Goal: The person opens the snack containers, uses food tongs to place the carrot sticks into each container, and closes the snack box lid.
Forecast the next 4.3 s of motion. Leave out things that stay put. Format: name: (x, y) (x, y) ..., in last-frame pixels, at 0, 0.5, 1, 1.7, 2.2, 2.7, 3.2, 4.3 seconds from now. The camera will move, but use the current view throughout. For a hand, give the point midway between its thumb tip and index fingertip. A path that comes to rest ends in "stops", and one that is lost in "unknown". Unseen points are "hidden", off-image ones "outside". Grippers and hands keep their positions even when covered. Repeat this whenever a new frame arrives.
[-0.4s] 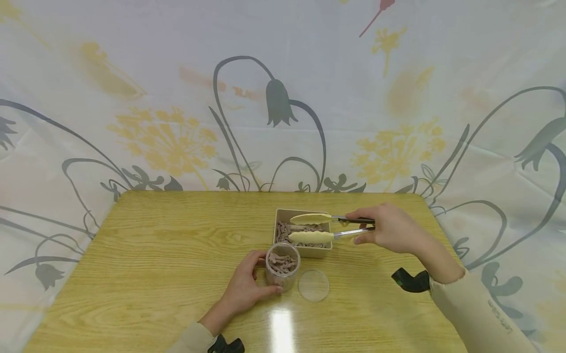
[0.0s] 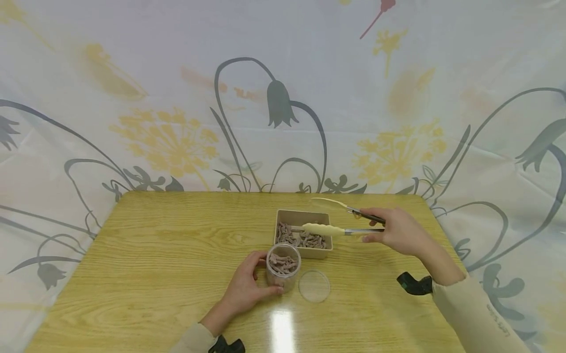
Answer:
metal food tongs with yellow tips: (348, 225) (366, 232) (375, 241) (372, 241) (373, 237) (374, 236) (375, 237) (378, 242)
right hand: (362, 225) (378, 236) (385, 245) (381, 245) (382, 243) (383, 241) (381, 241) (325, 275)

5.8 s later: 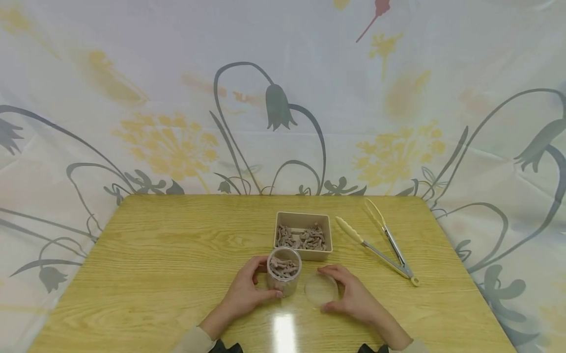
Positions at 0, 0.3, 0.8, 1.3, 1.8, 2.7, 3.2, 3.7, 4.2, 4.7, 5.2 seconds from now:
clear round plastic lid: (321, 289) (325, 286) (324, 278) (321, 269) (321, 265) (323, 266) (320, 259) (313, 258) (305, 262) (305, 265) (307, 267)
right hand: (321, 287) (324, 285) (327, 276) (324, 268) (322, 263) (326, 261) (324, 257) (314, 255) (304, 263) (301, 268) (302, 268)

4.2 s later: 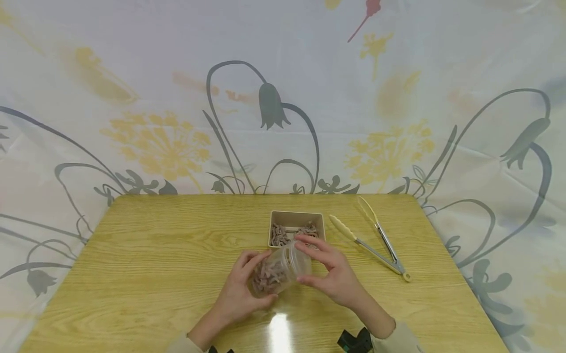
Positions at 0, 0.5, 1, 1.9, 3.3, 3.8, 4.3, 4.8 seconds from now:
right hand: (298, 261) (296, 266) (296, 266) (303, 265) (309, 270) (302, 269) (302, 256) (304, 260)

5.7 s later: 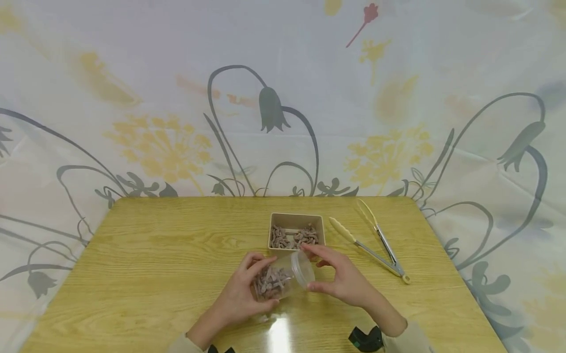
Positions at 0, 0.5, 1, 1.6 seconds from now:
right hand: (306, 266) (304, 277) (301, 273) (295, 272)

